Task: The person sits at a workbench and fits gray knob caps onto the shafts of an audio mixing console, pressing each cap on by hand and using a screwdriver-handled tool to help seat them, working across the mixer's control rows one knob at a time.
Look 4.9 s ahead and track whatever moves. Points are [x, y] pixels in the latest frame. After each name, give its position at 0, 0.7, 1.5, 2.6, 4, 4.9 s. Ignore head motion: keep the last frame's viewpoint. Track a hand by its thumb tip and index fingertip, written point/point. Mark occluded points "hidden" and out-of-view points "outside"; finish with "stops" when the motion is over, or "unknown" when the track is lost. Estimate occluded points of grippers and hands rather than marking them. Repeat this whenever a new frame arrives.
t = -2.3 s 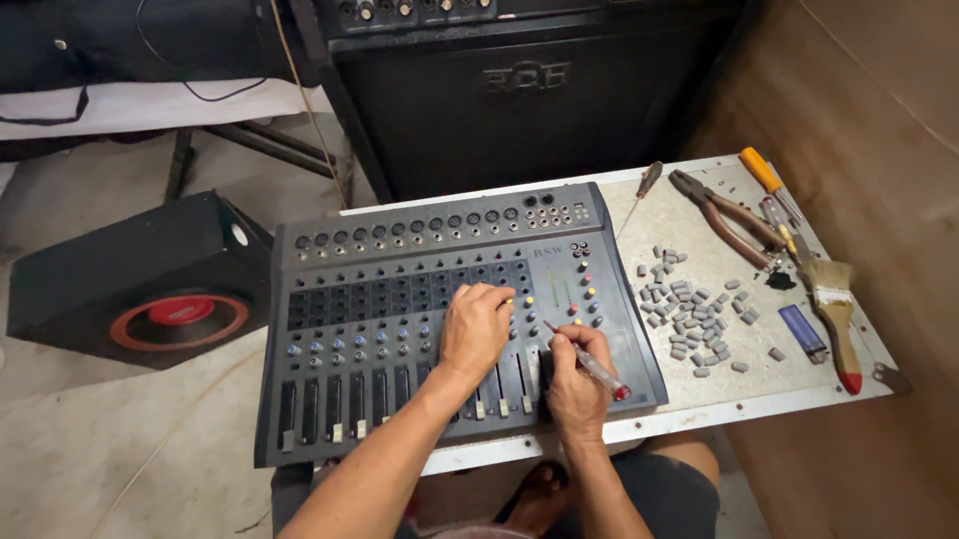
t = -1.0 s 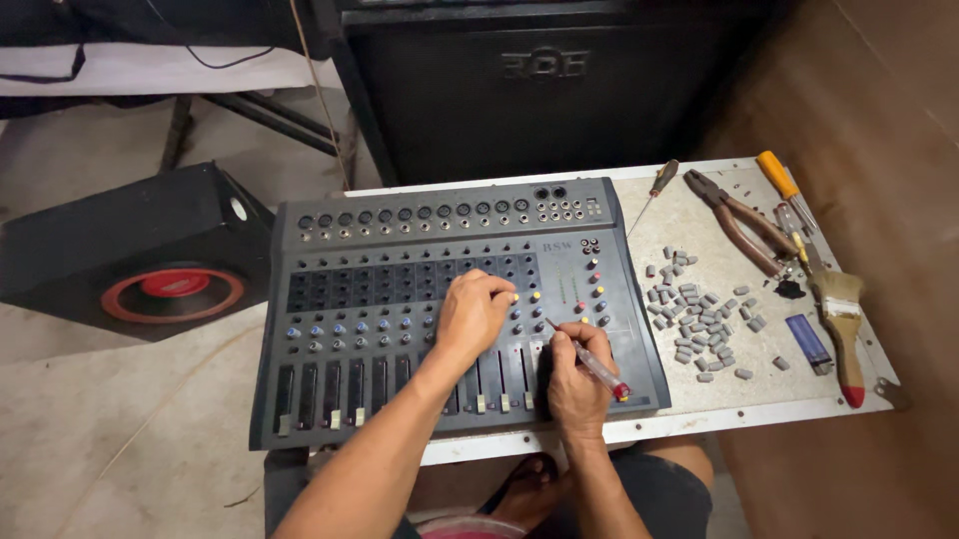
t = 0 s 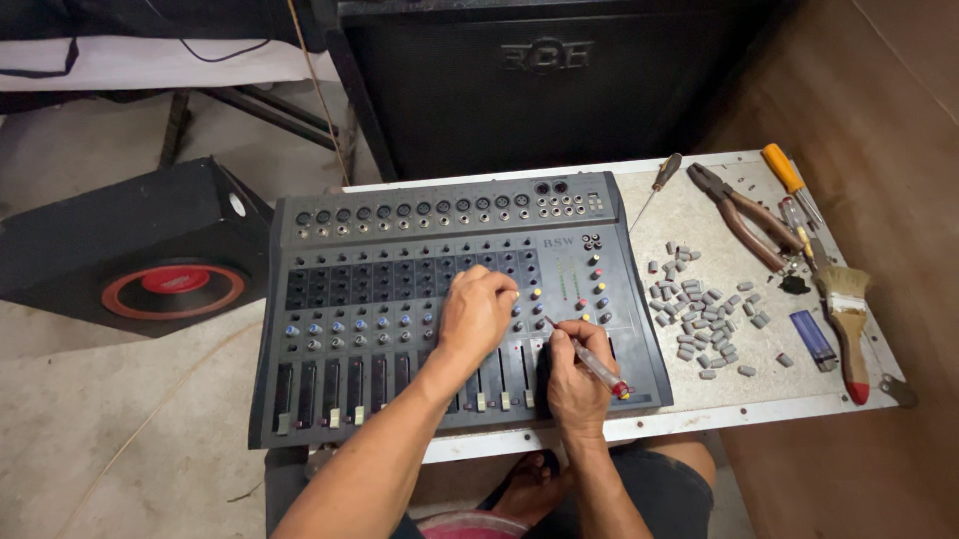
clear-handled screwdriver with red cap: [592, 361] [591, 361] [591, 359] [608, 379] [702, 397] [694, 380]
left hand: [511, 294]/[511, 290] [501, 297]/[527, 277] [508, 289]/[509, 285] [539, 329]/[537, 317] [669, 415]/[676, 396] [666, 420]/[667, 398]
right hand: [560, 332]/[563, 329] [560, 333]/[562, 329] [560, 332]/[563, 330] [588, 345]/[587, 336] [700, 380]/[717, 378] [697, 378]/[709, 360]

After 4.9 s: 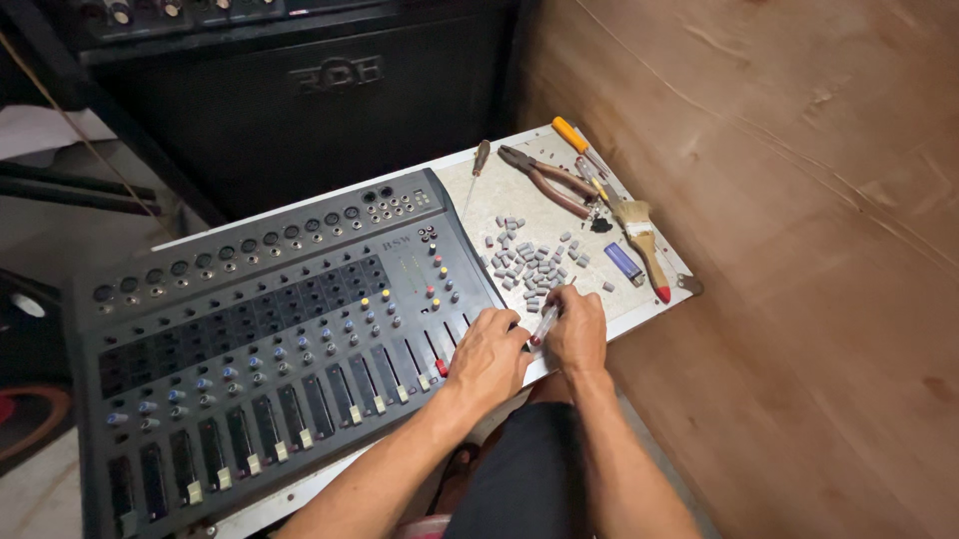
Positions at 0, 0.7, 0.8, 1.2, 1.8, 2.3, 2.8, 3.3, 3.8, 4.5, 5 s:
clear-handled screwdriver with red cap: [547, 319] [535, 343] [531, 344] [535, 336] [537, 320] [529, 313] [523, 315] [463, 333] [411, 350] [422, 352] [423, 345]
gray knob cap with yellow top: hidden hidden hidden hidden hidden hidden hidden [426, 314] [358, 337] [335, 335] [337, 334]
left hand: [527, 359]/[524, 340] [498, 311]/[506, 311] [495, 309]/[507, 308] [500, 316]/[507, 310] [510, 331]/[520, 320] [504, 322]/[516, 312] [485, 306]/[491, 294] [419, 324]/[422, 311] [351, 346]/[347, 334] [337, 342]/[330, 325] [320, 336]/[331, 321]
right hand: [550, 317]/[553, 298] [508, 321]/[523, 307] [505, 320]/[520, 306] [518, 314]/[525, 303] [540, 311]/[547, 299] [533, 305]/[541, 293] [496, 297]/[509, 296] [436, 314]/[444, 313] [380, 328]/[382, 329] [391, 342]/[392, 331] [396, 341]/[396, 332]

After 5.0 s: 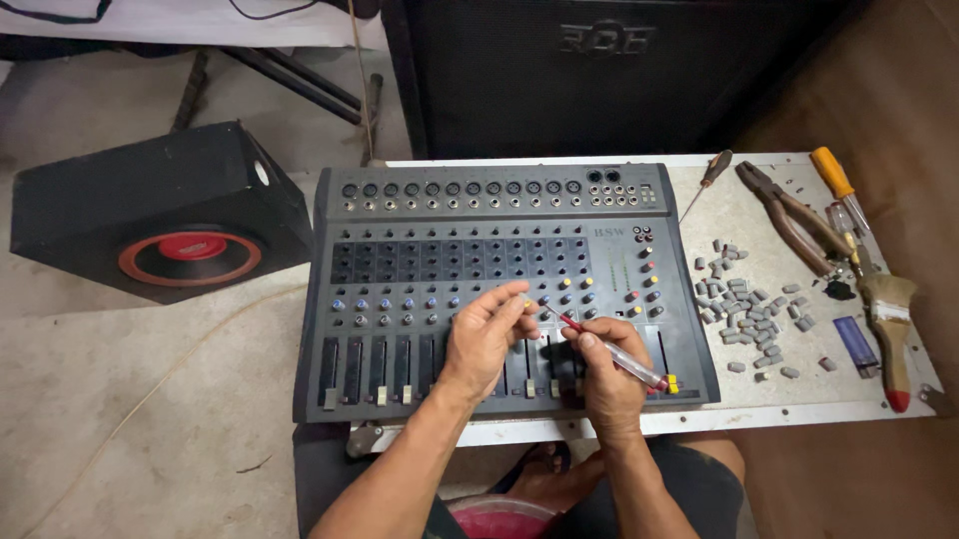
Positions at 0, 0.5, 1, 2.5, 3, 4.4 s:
left hand: [516, 301]/[526, 289] [528, 306]/[540, 294] [525, 306]/[535, 296] [531, 310]/[539, 297] stops
right hand: [588, 337]/[589, 327] [574, 339]/[576, 329] [603, 333]/[599, 331] [602, 330]/[597, 329] [582, 332]/[580, 330] [609, 330]/[601, 328]

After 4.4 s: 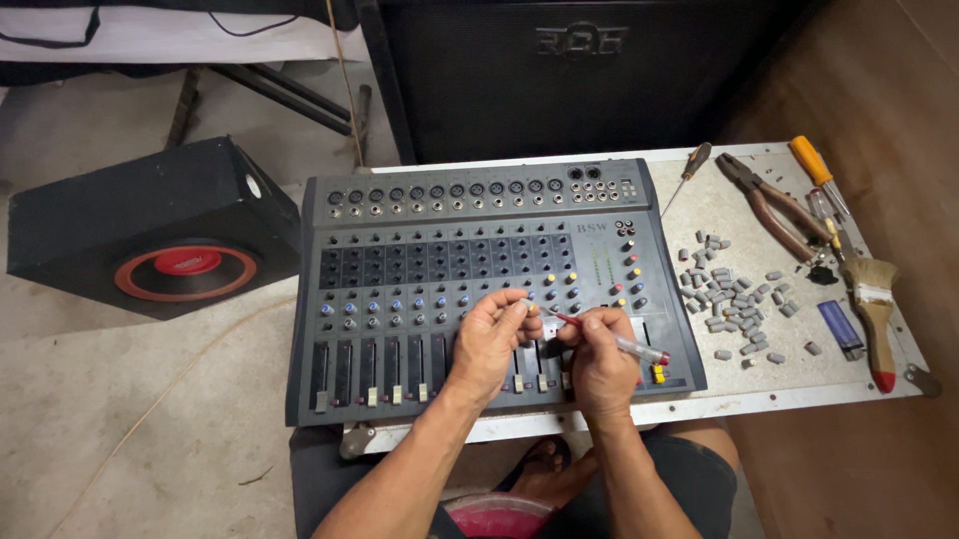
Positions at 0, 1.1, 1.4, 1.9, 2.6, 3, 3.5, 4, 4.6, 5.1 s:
clear-handled screwdriver with red cap: [616, 340] [597, 330] stops
gray knob cap with yellow top: [530, 307] [533, 277] [533, 277] [533, 279] hidden hidden [530, 282] stops
left hand: [518, 306]/[525, 298] [537, 282]/[533, 273] [534, 280]/[532, 273] [531, 281]/[534, 274] [534, 281]/[535, 273] [530, 283]/[534, 274] [524, 282]/[530, 277] [524, 280]/[527, 279] [515, 292]/[543, 274] [519, 283]/[531, 268]
right hand: [594, 321]/[587, 321] [572, 308]/[571, 308] [570, 308]/[569, 309] [570, 307]/[568, 309] [569, 307]/[567, 308] [569, 307]/[568, 307] [571, 310]/[571, 310] [578, 309]/[579, 303] stops

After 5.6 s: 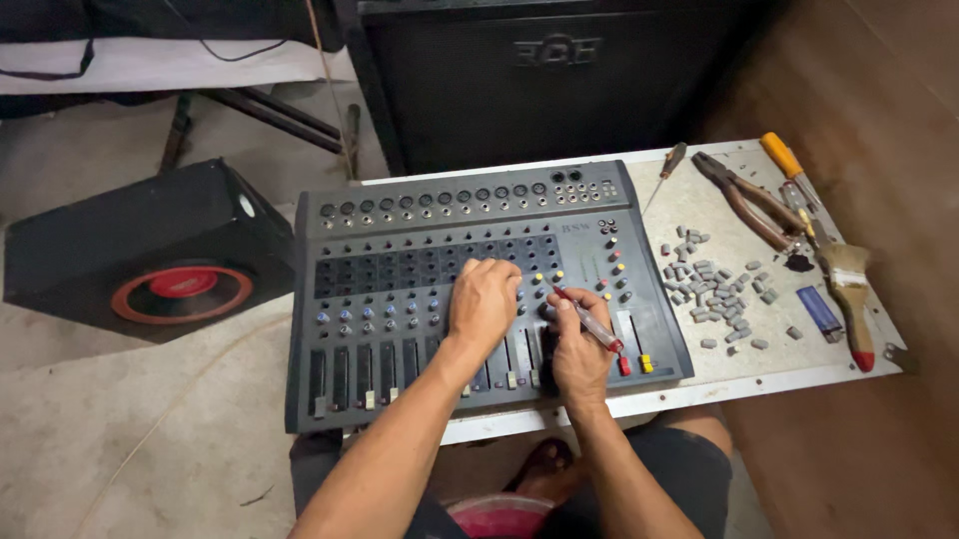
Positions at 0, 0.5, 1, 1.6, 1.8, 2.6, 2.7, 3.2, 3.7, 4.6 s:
clear-handled screwdriver with red cap: [589, 320] [654, 337] [702, 361] [736, 370] [736, 374] [729, 375] [730, 376] [735, 371] [700, 350] [556, 340]
gray knob cap with yellow top: hidden hidden hidden hidden hidden hidden hidden hidden [624, 293] [510, 315]
left hand: [516, 280]/[515, 279] [529, 288]/[520, 285] [636, 316]/[632, 306] [685, 310]/[685, 304] [693, 315]/[694, 309] [701, 317]/[697, 315] [704, 318]/[700, 315] [685, 312]/[686, 303] [614, 300]/[619, 292] [502, 315]/[498, 308]
right hand: [567, 302]/[566, 293] [630, 315]/[631, 304] [684, 335]/[688, 325] [730, 342]/[736, 333] [729, 345]/[736, 337] [726, 346]/[732, 340] [725, 346]/[732, 339] [725, 344]/[731, 336] [674, 324]/[672, 316] [528, 325]/[528, 314]

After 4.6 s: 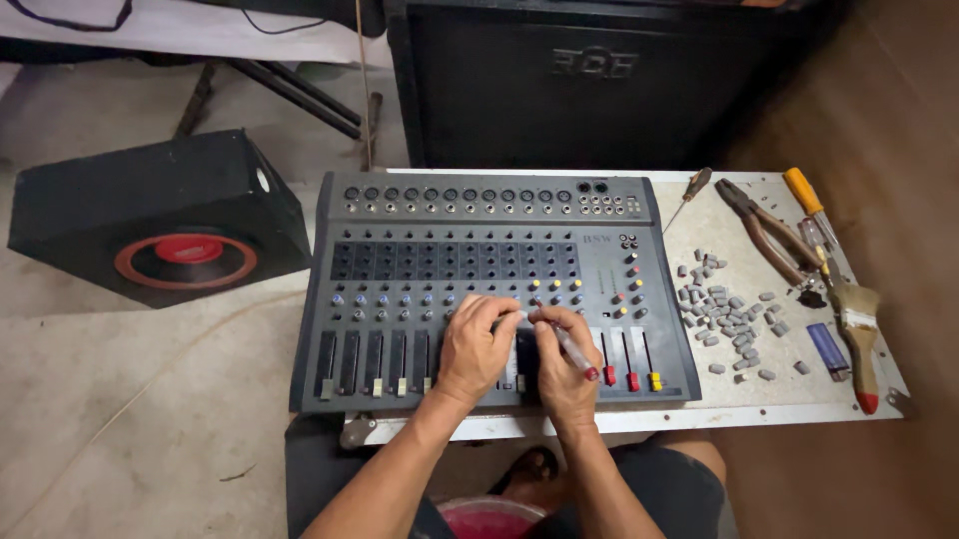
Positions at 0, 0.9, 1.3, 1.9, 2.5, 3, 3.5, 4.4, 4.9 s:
clear-handled screwdriver with red cap: [568, 346] [566, 346] [569, 349] [561, 353] [562, 352] [584, 345] [594, 345] stops
right hand: [542, 328]/[542, 317] [537, 324]/[539, 315] [535, 329]/[539, 318] [530, 334]/[536, 318] [534, 332]/[537, 318] [555, 326]/[556, 317] [568, 325]/[558, 324] [579, 327]/[567, 325] [579, 326]/[567, 324]

